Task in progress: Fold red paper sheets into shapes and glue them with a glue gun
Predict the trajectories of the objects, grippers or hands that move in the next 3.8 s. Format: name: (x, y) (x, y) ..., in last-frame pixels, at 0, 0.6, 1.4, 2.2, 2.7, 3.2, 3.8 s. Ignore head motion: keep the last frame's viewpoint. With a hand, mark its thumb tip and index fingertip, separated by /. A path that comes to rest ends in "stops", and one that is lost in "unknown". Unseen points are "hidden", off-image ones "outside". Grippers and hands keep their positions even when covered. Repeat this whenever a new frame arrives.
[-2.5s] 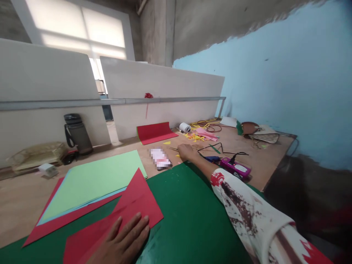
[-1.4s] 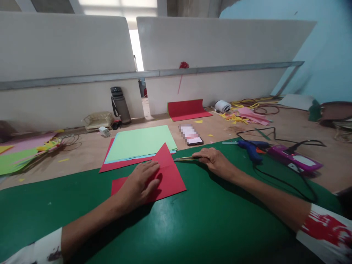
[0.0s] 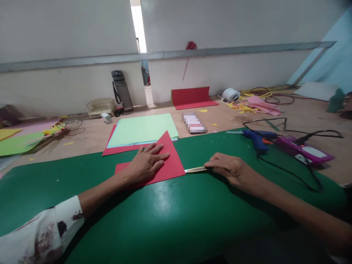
yellow utility knife: (200, 169) (201, 172) (200, 175) (195, 177) (192, 178) (198, 166) (199, 170)
right hand: (213, 169)/(204, 170) (214, 172)/(205, 175) (214, 176)/(204, 178) (206, 178)/(197, 180) (202, 178)/(194, 181) (208, 164)/(200, 166) (210, 169)/(202, 171)

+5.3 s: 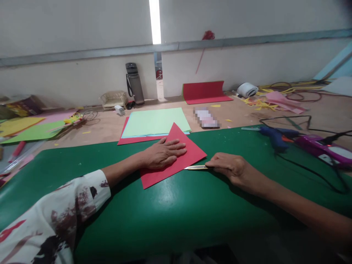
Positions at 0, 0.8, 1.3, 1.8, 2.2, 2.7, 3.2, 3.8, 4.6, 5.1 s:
red paper sheet: hidden (173, 155) (174, 154) (175, 153) (176, 153) (176, 154) (174, 156) (178, 156) (179, 152) (175, 136)
yellow utility knife: (201, 167) (189, 172) (183, 175) (174, 178) (170, 181) (166, 184) (206, 145) (236, 147) stops
right hand: (212, 167)/(203, 169) (203, 171)/(195, 175) (196, 173)/(188, 177) (191, 175)/(181, 180) (187, 177)/(175, 182) (183, 180)/(172, 186) (218, 152)/(210, 147) (197, 147)/(192, 136) (192, 153)/(193, 150) (196, 132)/(198, 134)

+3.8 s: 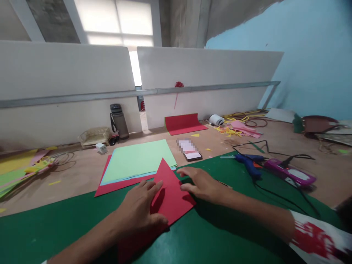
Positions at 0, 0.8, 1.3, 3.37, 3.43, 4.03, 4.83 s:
red paper sheet: (167, 197) (169, 185) (162, 166) (165, 148) (165, 150) (157, 171) (157, 171)
yellow utility knife: (223, 185) (223, 185) (223, 185) hidden hidden (206, 176) (151, 199)
red paper strip: hidden hidden (168, 190) (160, 177) (159, 181) (175, 232) (174, 260)
right hand: (183, 187)/(177, 175) (180, 195)/(180, 191) (181, 169)/(182, 171) (183, 174)/(175, 171) (181, 177)/(174, 174) (209, 179)/(210, 179) (158, 198)/(156, 200)

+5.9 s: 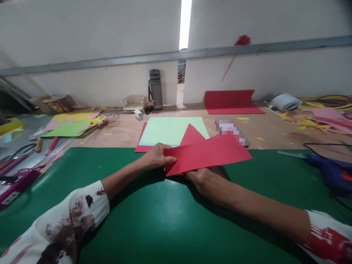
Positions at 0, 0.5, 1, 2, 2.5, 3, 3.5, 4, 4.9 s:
red paper sheet: (193, 138) (193, 138) (193, 138) (193, 138) (193, 138) (197, 154) (194, 158) (192, 156) (198, 167)
yellow utility knife: (181, 175) (178, 179) (179, 181) (204, 202) (202, 196) (201, 191) (283, 177) stops
red paper strip: (206, 155) (187, 162) (188, 163) (201, 118) (193, 119) (190, 120) stops
left hand: (177, 161)/(178, 160) (176, 166)/(177, 163) (177, 170)/(174, 163) (184, 122)/(177, 124) (181, 115)/(179, 114) (181, 143)/(183, 136) (176, 173)/(186, 172) unknown
right hand: (189, 174)/(179, 176) (186, 180)/(187, 181) (185, 183)/(187, 185) (208, 204)/(215, 207) (206, 195)/(211, 198) (210, 189)/(214, 192) (207, 165)/(211, 169) (201, 180)/(206, 170) (215, 175)/(216, 167)

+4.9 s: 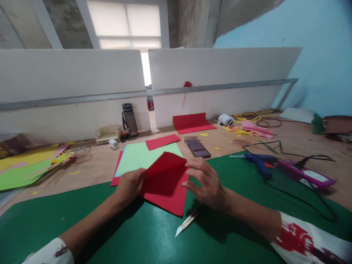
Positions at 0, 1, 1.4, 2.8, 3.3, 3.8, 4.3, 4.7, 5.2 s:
red paper sheet: (165, 182) (158, 193) (154, 202) (167, 219) (166, 198) stops
left hand: (144, 173)/(147, 177) (138, 191)/(142, 194) (131, 194)/(135, 176) outside/(162, 241) (143, 198)/(141, 218) (148, 198)/(145, 209) (141, 201)/(137, 180) (141, 199)/(129, 174) (141, 201)/(147, 197)
right hand: (184, 187)/(182, 179) (183, 187)/(175, 182) unknown

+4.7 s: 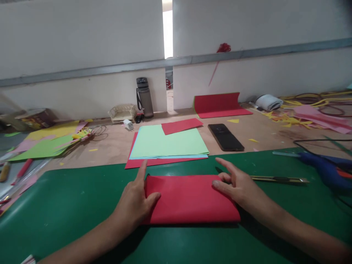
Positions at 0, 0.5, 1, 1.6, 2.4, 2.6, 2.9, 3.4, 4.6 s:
left hand: (156, 190)/(144, 161) (156, 193)/(163, 188) (177, 222)/(177, 194) (175, 224)/(177, 191) (188, 220)/(181, 203) (190, 207)/(185, 210) (190, 208)/(191, 201) (191, 216)/(194, 196) (193, 223)/(197, 195)
right hand: (211, 180)/(213, 159) (205, 181)/(200, 179) (204, 179)/(202, 182) (204, 178)/(204, 182) (212, 181)/(208, 170) (215, 182)/(211, 170) (217, 185)/(220, 192) (218, 189)/(218, 196) (218, 186)/(217, 194)

